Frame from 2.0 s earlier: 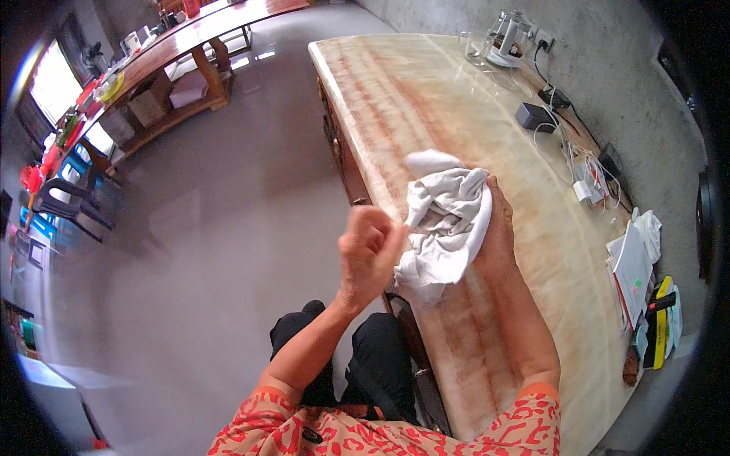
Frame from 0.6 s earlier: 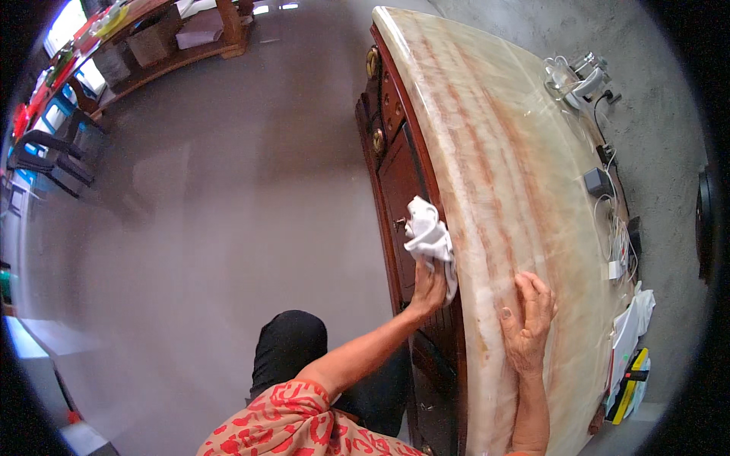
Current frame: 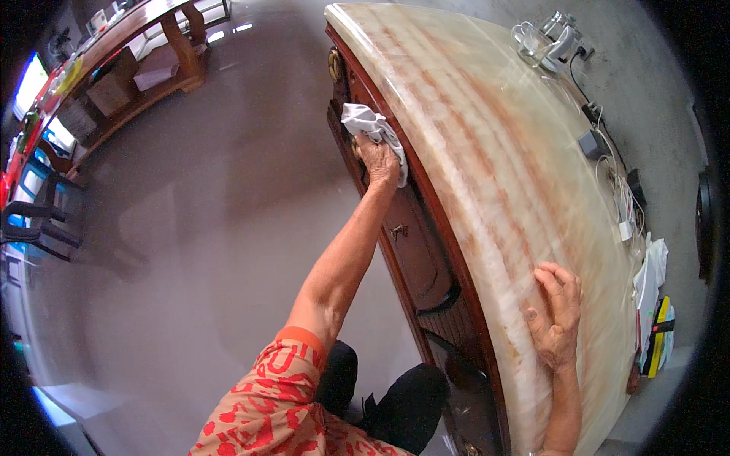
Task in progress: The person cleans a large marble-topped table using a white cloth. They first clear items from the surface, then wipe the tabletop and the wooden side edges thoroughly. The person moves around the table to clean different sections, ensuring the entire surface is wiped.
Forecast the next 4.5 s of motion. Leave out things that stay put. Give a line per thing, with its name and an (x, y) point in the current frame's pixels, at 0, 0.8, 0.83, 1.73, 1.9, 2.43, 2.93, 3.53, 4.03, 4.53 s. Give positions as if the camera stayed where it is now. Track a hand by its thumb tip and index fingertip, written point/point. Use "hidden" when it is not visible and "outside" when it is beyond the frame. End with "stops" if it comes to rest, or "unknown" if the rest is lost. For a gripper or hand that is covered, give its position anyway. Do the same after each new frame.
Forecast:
white cloth: (374, 131) (413, 199) (408, 191) (419, 241) (415, 235) (378, 173) (396, 235) (429, 255) (381, 139) (416, 210)
left hand: (381, 134)/(371, 121) (413, 200)/(409, 181) (404, 189)/(406, 175) (435, 263)/(434, 241) (430, 251)/(428, 230) (386, 178)/(388, 165) (398, 240)/(402, 241) (437, 266)/(424, 245) (398, 151)/(383, 127) (440, 239)/(416, 205)

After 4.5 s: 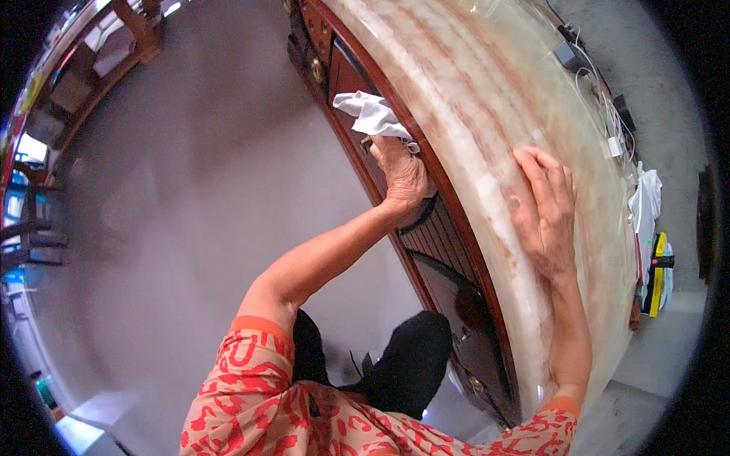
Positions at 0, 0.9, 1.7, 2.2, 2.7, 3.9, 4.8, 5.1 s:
white cloth: (379, 122) (427, 228) (386, 234) (422, 232) (415, 185) (438, 230) (496, 98) (431, 35)
left hand: (409, 149)/(378, 117) (453, 242)/(433, 227) (391, 232)/(385, 230) (437, 236)/(426, 222) (434, 216)/(423, 190) (456, 226)/(454, 212) (483, 131)/(493, 86) (421, 48)/(431, 12)
right hand: (515, 202)/(523, 153) (512, 193)/(515, 150) (515, 202)/(518, 154) (508, 188)/(512, 149) (511, 197)/(514, 155) (499, 184)/(504, 145) (535, 178)/(551, 142) (511, 191)/(530, 151)

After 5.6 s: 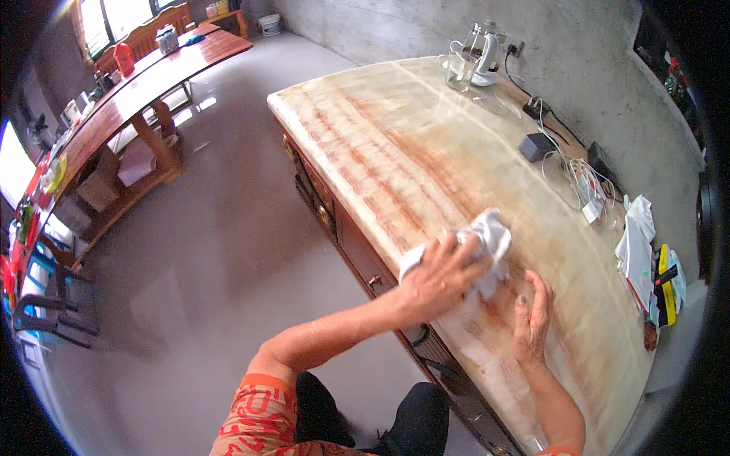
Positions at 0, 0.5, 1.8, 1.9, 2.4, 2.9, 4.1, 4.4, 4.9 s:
white cloth: (473, 247) (436, 187) (517, 224) (520, 213) (507, 166) (520, 249) (479, 138) (444, 177) (440, 226)
left hand: (459, 284)/(489, 261) (420, 210)/(444, 195) (504, 252)/(523, 237) (512, 236)/(529, 221) (507, 186)/(517, 168) (501, 283)/(523, 238) (413, 216)/(405, 193) (415, 205)/(394, 182) (415, 201)/(388, 178)
right hand: (516, 300)/(528, 274) (512, 309)/(527, 286) (484, 332)/(508, 289) (485, 329)/(507, 288) (475, 324)/(497, 286) (506, 304)/(530, 271) (466, 139)/(476, 127) (436, 187)/(439, 165) (424, 243)/(421, 220)

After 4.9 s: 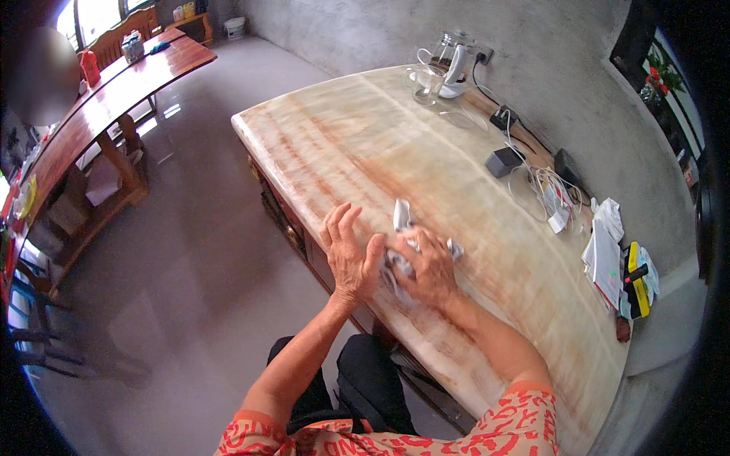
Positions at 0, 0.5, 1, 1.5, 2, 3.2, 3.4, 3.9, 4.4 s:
white cloth: (408, 251) (368, 159) (367, 200) (408, 294) (388, 199) (292, 162) (277, 143) (282, 167) (325, 207)
left hand: (384, 234)/(357, 209) (392, 238)/(364, 212) (388, 231)/(351, 199) (366, 221)/(337, 197) (303, 233)/(305, 235) (286, 255)/(304, 261) (274, 254)/(288, 258) (281, 256)/(292, 259) (308, 272)/(316, 275)
right hand: (394, 268)/(390, 246) (360, 162)/(352, 149) (361, 230)/(348, 215) (407, 316)/(392, 309) (378, 209)/(373, 193) (275, 187)/(277, 172) (263, 164)/(263, 152) (282, 182)/(274, 176) (329, 223)/(317, 215)

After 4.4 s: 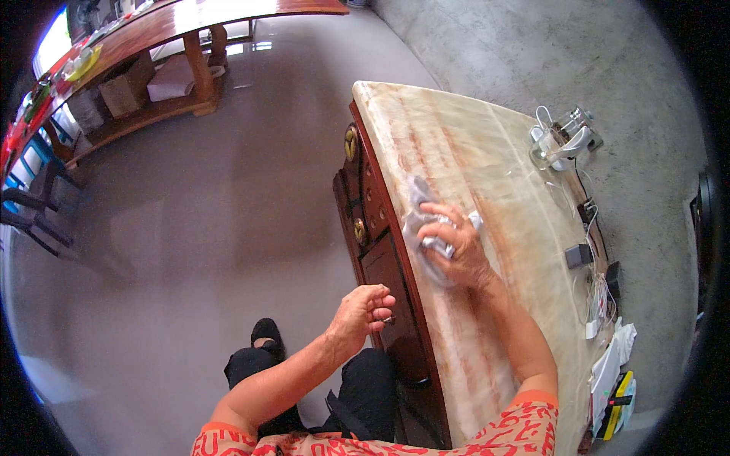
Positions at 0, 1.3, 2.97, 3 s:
white cloth: (433, 231) (430, 258) (510, 217) (518, 221)
left hand: (382, 286)/(385, 291) (373, 287)/(377, 290) (426, 163)/(423, 134) (425, 165)/(423, 135)
right hand: (428, 248)/(423, 236) (428, 276)/(420, 267) (501, 219)/(513, 208) (509, 220)/(521, 211)

